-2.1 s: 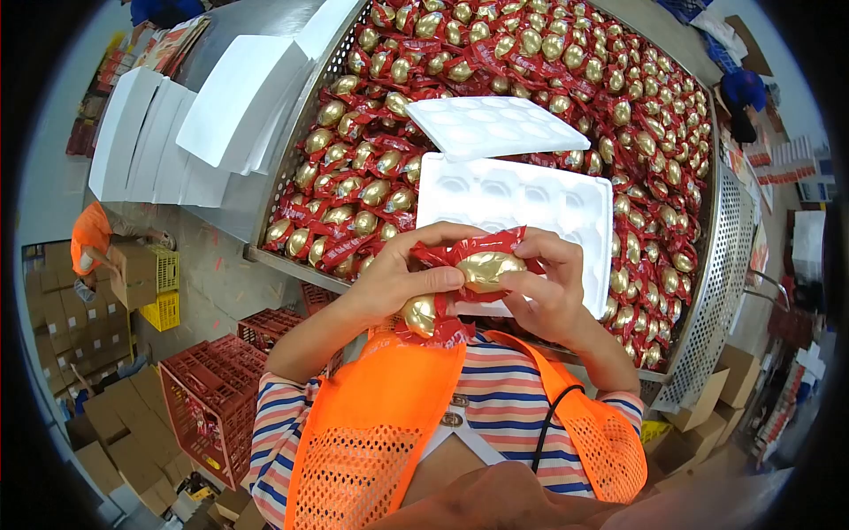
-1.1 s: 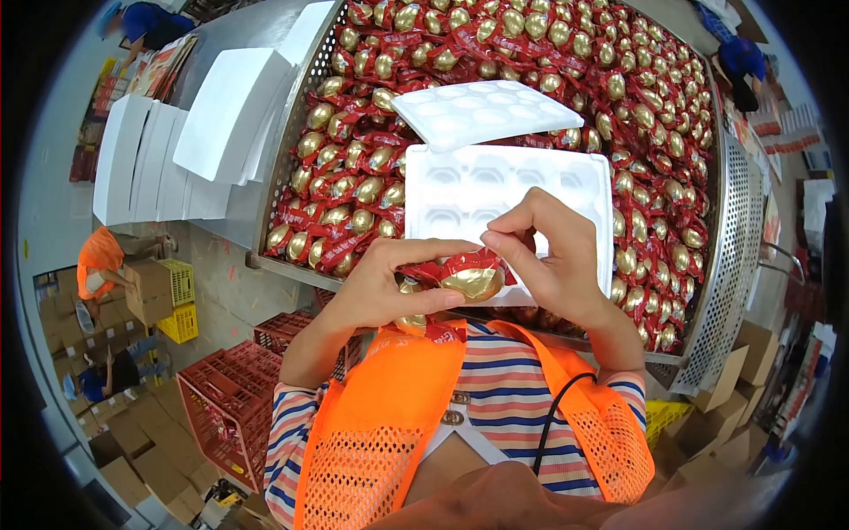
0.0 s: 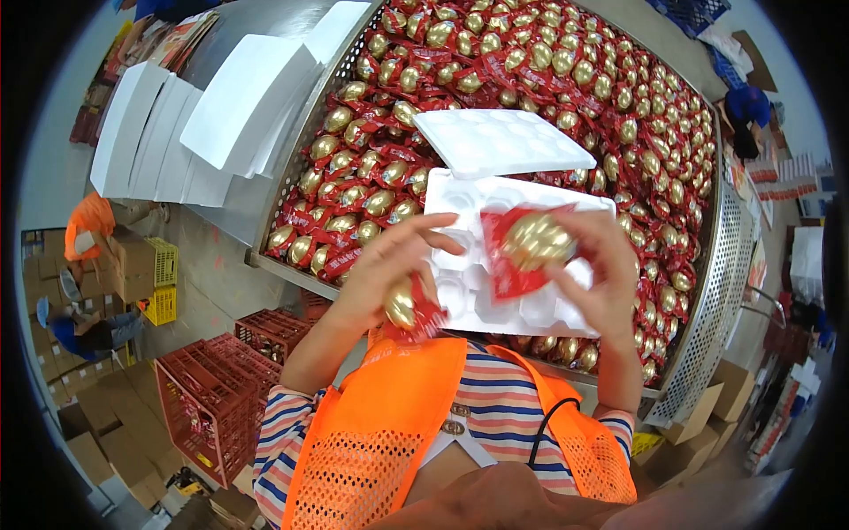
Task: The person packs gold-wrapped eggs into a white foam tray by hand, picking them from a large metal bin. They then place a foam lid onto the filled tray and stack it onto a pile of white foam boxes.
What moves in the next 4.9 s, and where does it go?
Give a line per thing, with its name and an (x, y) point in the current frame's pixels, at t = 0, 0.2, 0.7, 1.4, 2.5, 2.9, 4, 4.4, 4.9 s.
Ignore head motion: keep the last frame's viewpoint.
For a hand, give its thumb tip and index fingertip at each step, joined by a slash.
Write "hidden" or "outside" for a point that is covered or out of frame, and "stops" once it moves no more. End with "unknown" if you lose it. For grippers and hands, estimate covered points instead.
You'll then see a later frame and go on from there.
white foam egg tray: (515, 254) (515, 254) (515, 254) (515, 254) (515, 254) (497, 269) stops
white foam lid: (501, 142) (501, 142) (501, 142) (501, 142) (485, 130) (491, 140) stops
gold egg in red wrapper: (536, 242) (527, 200) (504, 204) (501, 210) stops
gold egg in red wrapper: (403, 305) (399, 241) (424, 246) (433, 292) (465, 185) (458, 187) stops
gold egg in red wrapper: hidden hidden hidden hidden hidden hidden (580, 115) (637, 172) (604, 258)
left hand: (421, 236)/(452, 223) (364, 208)/(404, 199) (425, 275)/(407, 214) (422, 309)/(408, 319) (470, 203)/(458, 163) (448, 204)/(455, 171) (483, 164)/(499, 126) (517, 80)/(535, 48) (514, 62)/(530, 71)
right hand: (549, 264)/(557, 218) (537, 226)/(535, 185) (513, 221)/(509, 200) (506, 228)/(506, 213) (537, 190)/(540, 147) (534, 185)/(541, 182) (580, 115)/(579, 99) (671, 168)/(630, 156) (603, 280)/(625, 249)

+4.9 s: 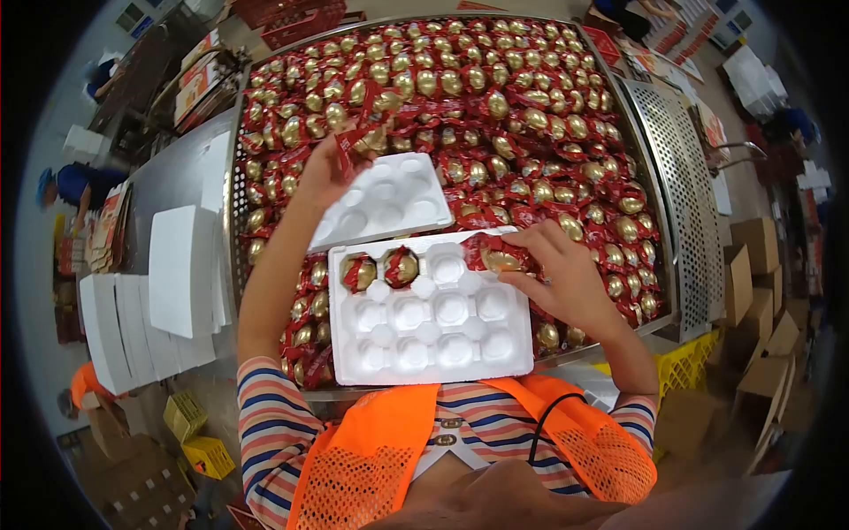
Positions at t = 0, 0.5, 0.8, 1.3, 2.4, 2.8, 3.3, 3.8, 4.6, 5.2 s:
gold egg in red wrapper: (504, 257) (492, 267) stops
gold egg in red wrapper: (386, 103) (393, 162) (397, 155) (500, 187) (441, 272) stops
gold egg in red wrapper: (367, 138) (355, 182) (346, 192) (399, 271) (339, 339) (342, 333) (356, 311) (353, 292) (353, 310) (353, 310)
gold egg in red wrapper: hidden hidden hidden hidden hidden hidden hidden hidden (257, 243) (314, 294)
left hand: (342, 131)/(365, 126) (330, 155)/(374, 163) (310, 162)/(368, 162) (360, 271)/(418, 216) (333, 353)/(327, 357) (347, 354)/(318, 319) (359, 334)/(344, 296) (355, 320)/(348, 302) (277, 302)/(273, 288) (279, 291)/(278, 268)
right hand: (509, 280)/(513, 240) (495, 289)/(494, 260) (498, 286)/(489, 258) (531, 191)/(500, 171) (451, 286)/(436, 267) (445, 293)/(432, 265) (440, 294)/(430, 271) (316, 272)/(301, 252) (252, 225)/(243, 230) (317, 278)/(306, 265)

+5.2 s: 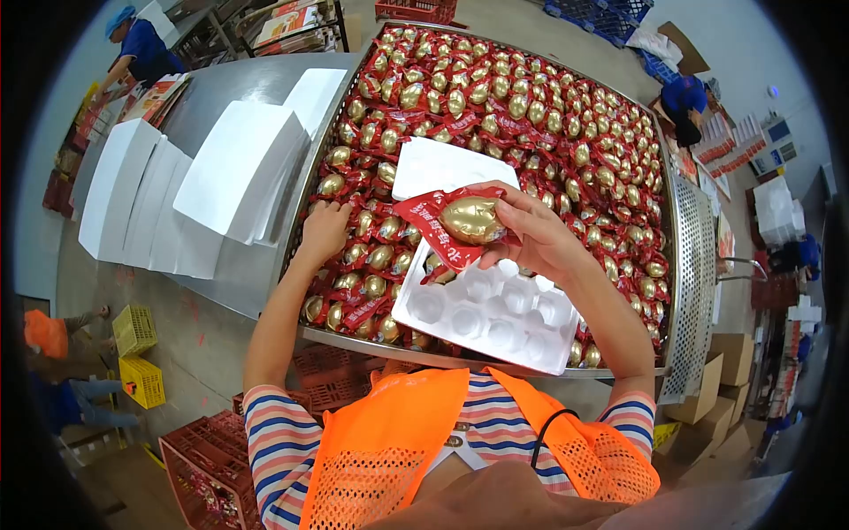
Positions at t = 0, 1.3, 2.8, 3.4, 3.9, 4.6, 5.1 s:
gold egg in red wrapper: hidden (338, 182) (497, 264) (521, 299) (527, 292) (516, 295) (515, 294)
left hand: (340, 229)/(349, 207) (233, 526)/outside (459, 270)/(449, 253) (498, 310)/(510, 304) (344, 231)/(343, 224) (348, 229)/(346, 215) (312, 211)/(334, 189)
right hand: (498, 202)/(466, 193) (347, 196)/(324, 178) (510, 292)/(510, 227) (541, 317)/(536, 306) (527, 310)/(533, 278) (517, 313)/(511, 287) (514, 299)/(507, 277)

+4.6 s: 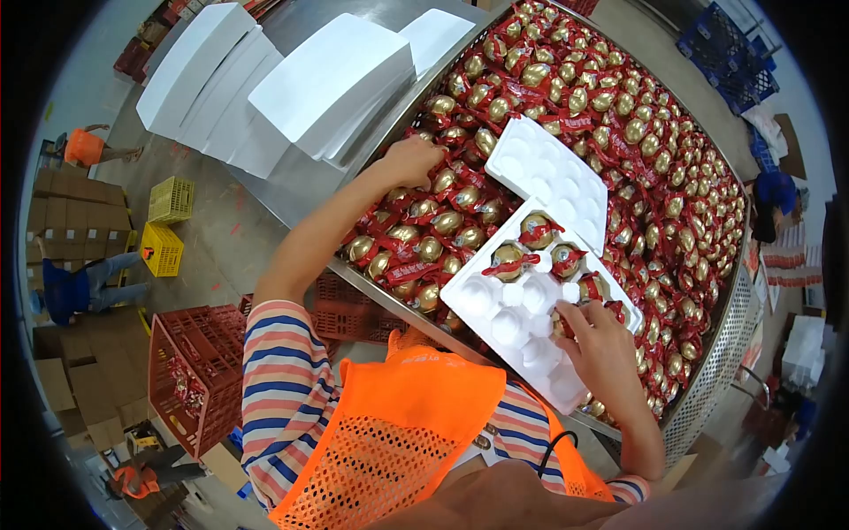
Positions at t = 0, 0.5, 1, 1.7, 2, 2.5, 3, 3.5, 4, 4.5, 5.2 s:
gold egg in red wrapper: hidden (434, 170) (371, 208) (474, 298) (480, 297) (475, 306) (484, 296) (480, 295) stops
gold egg in red wrapper: hidden hidden hidden (465, 112) (557, 165) (571, 217) (579, 263) (571, 291) (553, 305) (533, 298) (532, 289)
left hand: (426, 182)/(429, 167) (402, 155)/(433, 140) (355, 223)/(397, 192) (469, 310)/(481, 254) (474, 313)/(497, 280) (461, 306)/(495, 288) (462, 305)/(488, 283) (469, 313)/(486, 302) (459, 278)/(470, 253) (403, 189)/(405, 167) (396, 135)/(435, 134)
right hand: (562, 343)/(569, 315) (567, 329)/(570, 304) (452, 175)/(440, 162) (481, 90)/(461, 94) (590, 157)/(555, 130) (600, 228)/(581, 184) (595, 284)/(585, 231) (578, 322)/(588, 271) (560, 328)/(561, 296) (546, 300)/(545, 292) (530, 303)/(539, 285)

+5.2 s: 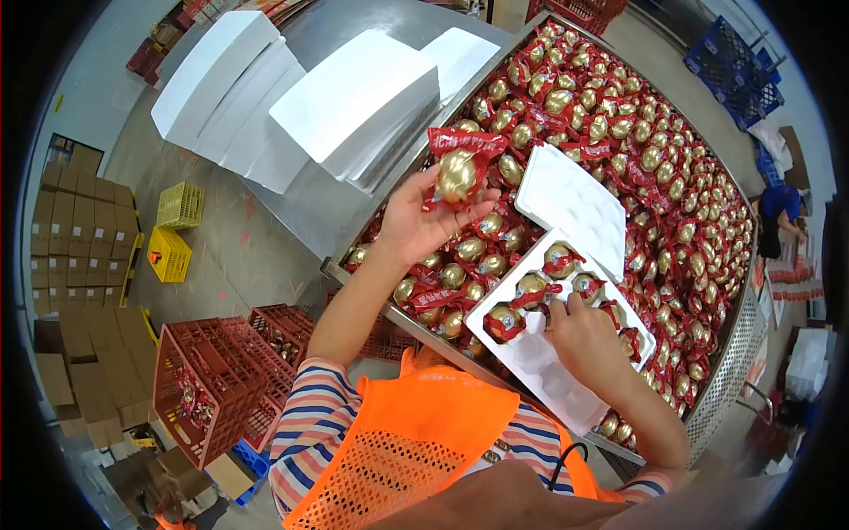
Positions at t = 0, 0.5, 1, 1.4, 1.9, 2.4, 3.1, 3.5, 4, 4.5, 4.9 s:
gold egg in red wrapper: (458, 175) (485, 275) (478, 292) (491, 301) (489, 307) (521, 312) (632, 388) (617, 378) stops
gold egg in red wrapper: hidden hidden hidden hidden hidden hidden (488, 216) (508, 200) (525, 296) (531, 321) (522, 327)
left hand: (432, 165)/(469, 165) (470, 294)/(480, 229) (490, 327)/(466, 265) (488, 319)/(470, 273) (488, 315)/(460, 295) (505, 321)/(501, 295) (484, 232)/(499, 207) (496, 204)/(511, 170) (516, 310)/(529, 240) (525, 337)/(526, 272) (514, 342)/(517, 286)
right hand: (554, 332)/(563, 315) (523, 276)/(526, 237) (526, 293)/(528, 267) (512, 349)/(498, 342) (508, 352)/(507, 357) (512, 351)/(501, 321) (625, 405)/(651, 372) (610, 392)/(632, 373) (605, 389)/(631, 358) (598, 396)/(625, 373) (599, 397)/(612, 382)

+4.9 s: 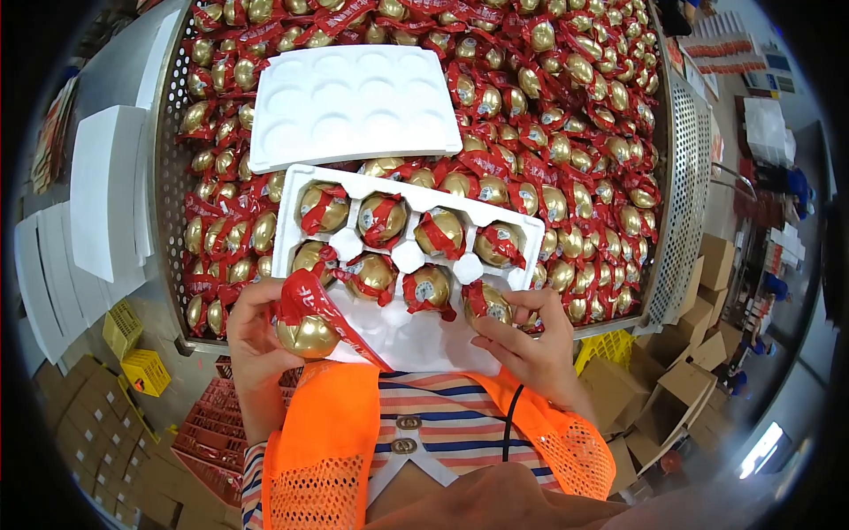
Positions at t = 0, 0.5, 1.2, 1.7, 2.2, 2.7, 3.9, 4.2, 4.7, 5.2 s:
gold egg in red wrapper: (487, 305) (484, 300) (485, 314) (593, 298) (581, 328) (562, 368) (360, 474) (196, 491) hidden hidden
gold egg in red wrapper: (308, 334) (307, 334) (327, 335) (347, 343) (381, 393) (350, 338) (358, 331) stops
left hand: (301, 365)/(281, 285) (298, 367)/(282, 282) (328, 363)/(305, 304) (350, 366)/(349, 336) (388, 420)/(387, 441) (367, 367)/(342, 322) (362, 470)/(301, 421) (196, 501)/(189, 492) (212, 492)/(219, 491) (174, 377)/(152, 362)
right hand: (483, 338)/(483, 324) (488, 331)/(481, 321) (491, 322)/(497, 304) (619, 266)/(616, 264) (468, 405)/(455, 392) (556, 331)/(539, 304) (337, 491)/(298, 473) (256, 389)/(222, 371) (244, 350)/(231, 344) (234, 261)/(222, 254)

